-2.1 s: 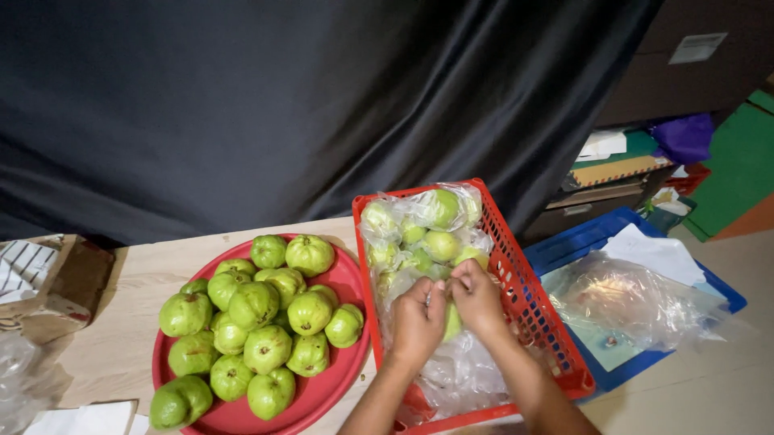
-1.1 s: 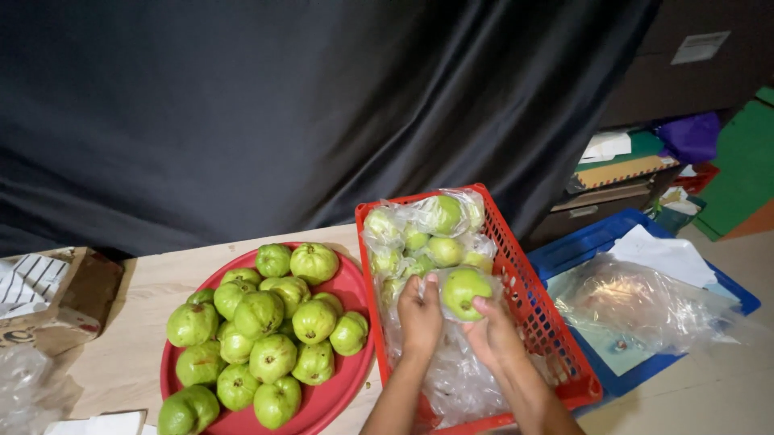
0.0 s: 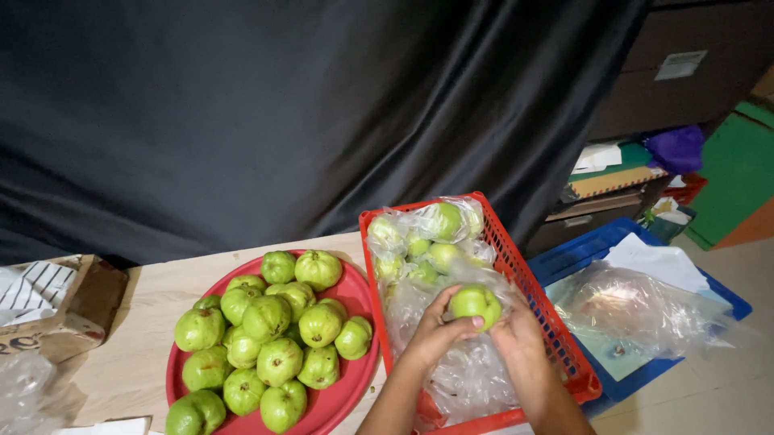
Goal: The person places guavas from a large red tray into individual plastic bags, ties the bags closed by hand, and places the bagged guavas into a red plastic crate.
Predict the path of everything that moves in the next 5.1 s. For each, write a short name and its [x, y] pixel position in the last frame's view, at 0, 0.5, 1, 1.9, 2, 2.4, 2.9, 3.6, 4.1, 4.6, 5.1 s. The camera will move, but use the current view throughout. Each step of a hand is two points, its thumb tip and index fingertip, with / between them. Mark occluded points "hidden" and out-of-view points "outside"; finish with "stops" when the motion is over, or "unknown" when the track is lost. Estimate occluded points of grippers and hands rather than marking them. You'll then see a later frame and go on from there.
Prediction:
light green guava: [475, 307] [461, 304] [335, 258] [271, 266] [273, 267] [280, 271] stops
blemished green guava: hidden hidden hidden hidden hidden hidden [518, 364] [464, 316] [466, 337] [451, 352] [448, 354]
clear plastic bag: [493, 290] [519, 292] [458, 321] [480, 328] [473, 331] hidden hidden hidden hidden hidden hidden
clear plastic bag: hidden hidden hidden hidden hidden hidden [509, 352] [475, 308] [476, 321] [458, 317] [448, 326]
pile of crumpled clear plastic bags: [466, 375] [466, 375] [466, 375] [466, 375] [466, 375] [439, 339] [450, 355] [471, 386] stops
left hand: [483, 322]/[473, 288] [465, 306]/[451, 282] [353, 260]/[324, 246] [280, 259]/[261, 250] [298, 239]/[279, 232] [480, 414]/[479, 366] [461, 412]/[460, 380] [490, 342]/[453, 291] [477, 335]/[469, 309] [441, 300]/[434, 325] [433, 308]/[424, 332]
right hand: [499, 289]/[501, 275] [564, 284]/[521, 270] [473, 316]/[473, 338] [520, 350]/[517, 337] [525, 357]/[522, 345] [502, 372]/[500, 370] [496, 353]/[495, 342] [497, 305]/[498, 277] [478, 307]/[472, 301] [453, 332]/[467, 327] [457, 315]/[453, 317]

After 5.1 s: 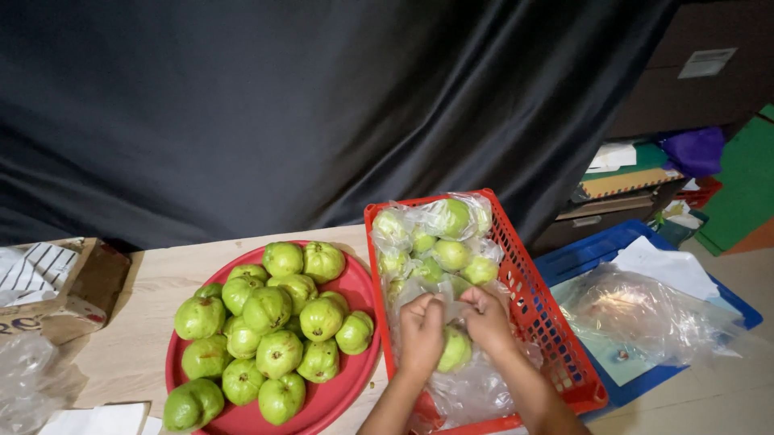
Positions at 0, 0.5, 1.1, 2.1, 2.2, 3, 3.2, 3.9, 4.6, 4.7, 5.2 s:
blemished green guava: [451, 348] [449, 347] [446, 318] [460, 312] [456, 307] [451, 316] [456, 298] [459, 303] [457, 299] [459, 299] [464, 289]
clear plastic bag: [452, 320] [445, 312] [444, 291] [470, 273] [458, 277] [444, 286] [460, 268] [498, 281] [510, 278] [511, 275] [480, 264]
left hand: [438, 302]/[428, 326] [421, 282]/[419, 304] [452, 306]/[418, 287] [470, 307]/[432, 284] [437, 287]/[424, 279] [422, 286]/[429, 289] [434, 279]/[437, 284] [441, 289]/[466, 288] [453, 310]/[448, 269] [463, 323]/[452, 270] [467, 322]/[443, 264]
right hand: [461, 310]/[457, 311] [459, 309]/[457, 310] [446, 311]/[458, 282] [468, 282]/[463, 285] [466, 286]/[460, 277] [457, 303]/[448, 285] [462, 289]/[486, 269] [502, 284]/[498, 277] [526, 274]/[514, 270] [525, 277]/[514, 272] [471, 288]/[468, 270]

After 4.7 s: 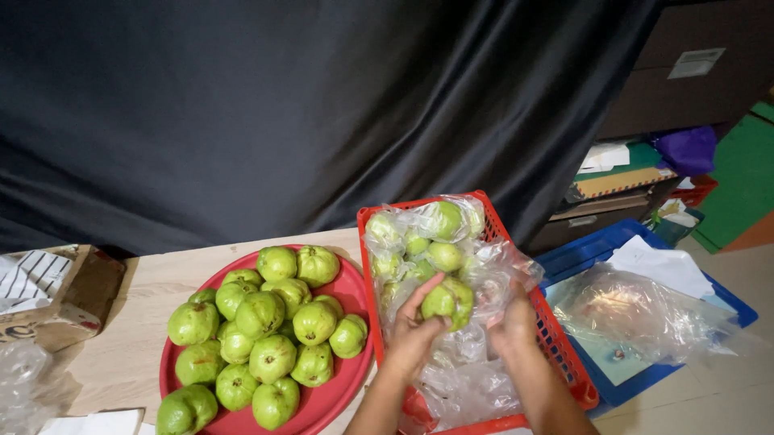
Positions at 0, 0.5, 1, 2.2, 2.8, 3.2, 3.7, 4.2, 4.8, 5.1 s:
blemished green guava: [447, 303] [452, 293] [452, 299] [448, 301] [445, 308] [449, 297] [400, 306] [275, 306] [457, 311] [510, 373]
clear plastic bag: [501, 278] [469, 268] [472, 281] [440, 276] [427, 286] [443, 293] [406, 292] [282, 295] [469, 305] [522, 372]
left hand: [451, 327]/[440, 274] [455, 326]/[431, 268] [454, 319]/[436, 278] [423, 294]/[422, 290] [436, 293]/[421, 293] [461, 336]/[476, 318] [427, 320]/[387, 291] [256, 327]/[279, 300] [460, 345]/[456, 288] [493, 404]/[501, 351]
right hand: [514, 280]/[503, 275] [460, 292]/[458, 274] [468, 277]/[458, 277] [451, 308]/[451, 278] [437, 327]/[444, 277] [450, 303]/[456, 273] [472, 303]/[441, 294] [492, 294]/[466, 288] [582, 273]/[574, 268] [570, 295]/[562, 292]

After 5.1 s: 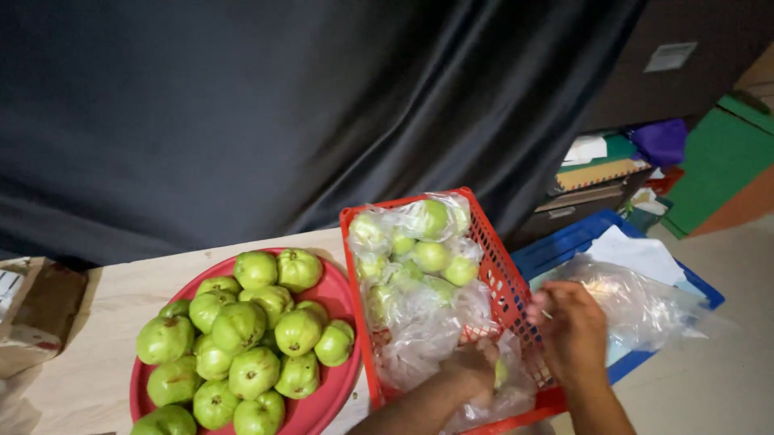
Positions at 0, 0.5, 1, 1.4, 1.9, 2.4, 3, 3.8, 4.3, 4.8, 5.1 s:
blemished green guava: [497, 372] [477, 361] stops
smooth darker green guava: [438, 291] [438, 291] [440, 293] [438, 289] [426, 325] [430, 329] [448, 331] [432, 324] [427, 347] [418, 297] [436, 334]
clear plastic bag: [508, 369] [483, 368] [483, 368] [483, 368] hidden hidden hidden hidden hidden hidden hidden
clear plastic bag: hidden hidden [426, 296] [438, 273] [425, 306] [428, 302] [448, 310] [428, 302] [424, 323] [410, 285] [432, 305]
pile of crumpled clear plastic bags: [429, 348] [422, 351] [445, 380] [448, 392] stops
left hand: [480, 402]/[486, 348] [448, 362]/[455, 347] [418, 363]/[413, 343] [447, 293]/[423, 281] [420, 283]/[413, 298] [420, 281]/[420, 291] [429, 285]/[435, 302] [422, 277]/[426, 296] [407, 273]/[398, 301] [377, 256]/[381, 285] [418, 261]/[418, 266]
right hand: [555, 292]/[547, 289] [432, 301]/[431, 274] [433, 304]/[448, 278] [452, 264]/[464, 266] [432, 293]/[433, 289] [425, 303]/[435, 296] [458, 294]/[459, 288] [425, 312]/[424, 300] [430, 314]/[425, 319] [480, 353]/[478, 370] [421, 322]/[437, 278]

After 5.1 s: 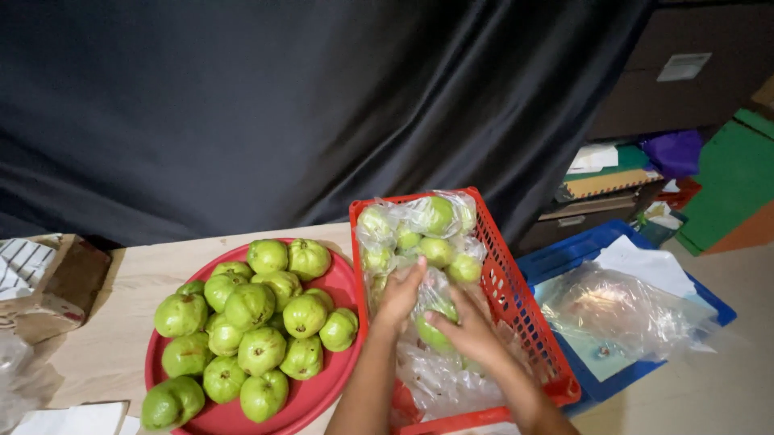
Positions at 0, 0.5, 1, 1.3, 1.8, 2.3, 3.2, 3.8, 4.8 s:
smooth darker green guava: [438, 326] [456, 309] [471, 302] [452, 293] [483, 288] [483, 289] [177, 353] [182, 346] [189, 354]
large green guava: [434, 215] [434, 215] [434, 215] [434, 215] [434, 215] [434, 215] [434, 215] [434, 215] [434, 271]
clear plastic bag: [435, 300] [457, 274] [466, 269] [440, 275] [435, 315] [439, 309] hidden hidden hidden
clear plastic bag: [421, 215] [421, 215] [421, 215] [421, 215] [421, 215] [421, 215] [421, 215] [421, 215] [438, 260]
left hand: [424, 256]/[424, 262] [472, 304]/[450, 300] [479, 328]/[470, 285] [433, 272]/[445, 280] [406, 309]/[413, 302] [424, 311]/[415, 289] [189, 341]/[162, 365] [198, 327]/[180, 325] [425, 250]/[424, 252]
right hand: [424, 314]/[442, 274] [476, 281]/[470, 279] [483, 278]/[476, 283] [462, 280]/[444, 276] [506, 270]/[470, 274] [503, 269]/[485, 271] [440, 304]/[435, 301] [464, 318]/[460, 316] [465, 282]/[469, 261]

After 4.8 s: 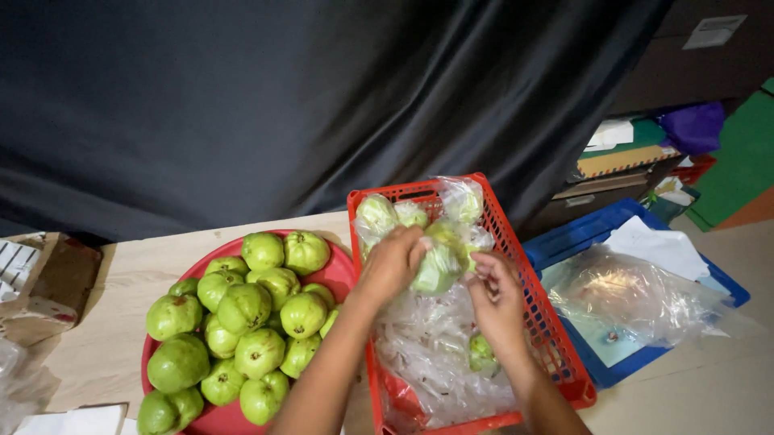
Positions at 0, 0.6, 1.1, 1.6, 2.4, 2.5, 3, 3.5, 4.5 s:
large green guava: [435, 268] [451, 329] [449, 316] [445, 325] [436, 349] [446, 348] [442, 322] [452, 327] [449, 310]
clear plastic bag: [440, 256] [449, 314] [444, 308] [438, 308] [438, 340] [444, 334] [446, 302] [444, 304] [440, 294]
left hand: [425, 245]/[425, 247] [456, 287]/[449, 309] [428, 286]/[431, 304] [434, 302]/[437, 302] [436, 290]/[438, 304] [441, 299]/[441, 315] [415, 281]/[429, 290] [471, 306]/[437, 290] [429, 282]/[433, 267]
right hand: [469, 278]/[473, 256] [454, 289]/[463, 291] [454, 288]/[455, 282] [451, 302]/[444, 298] [443, 291]/[442, 293] [451, 272]/[449, 284] [504, 274]/[506, 268] [465, 301]/[454, 285] [430, 317]/[451, 265]

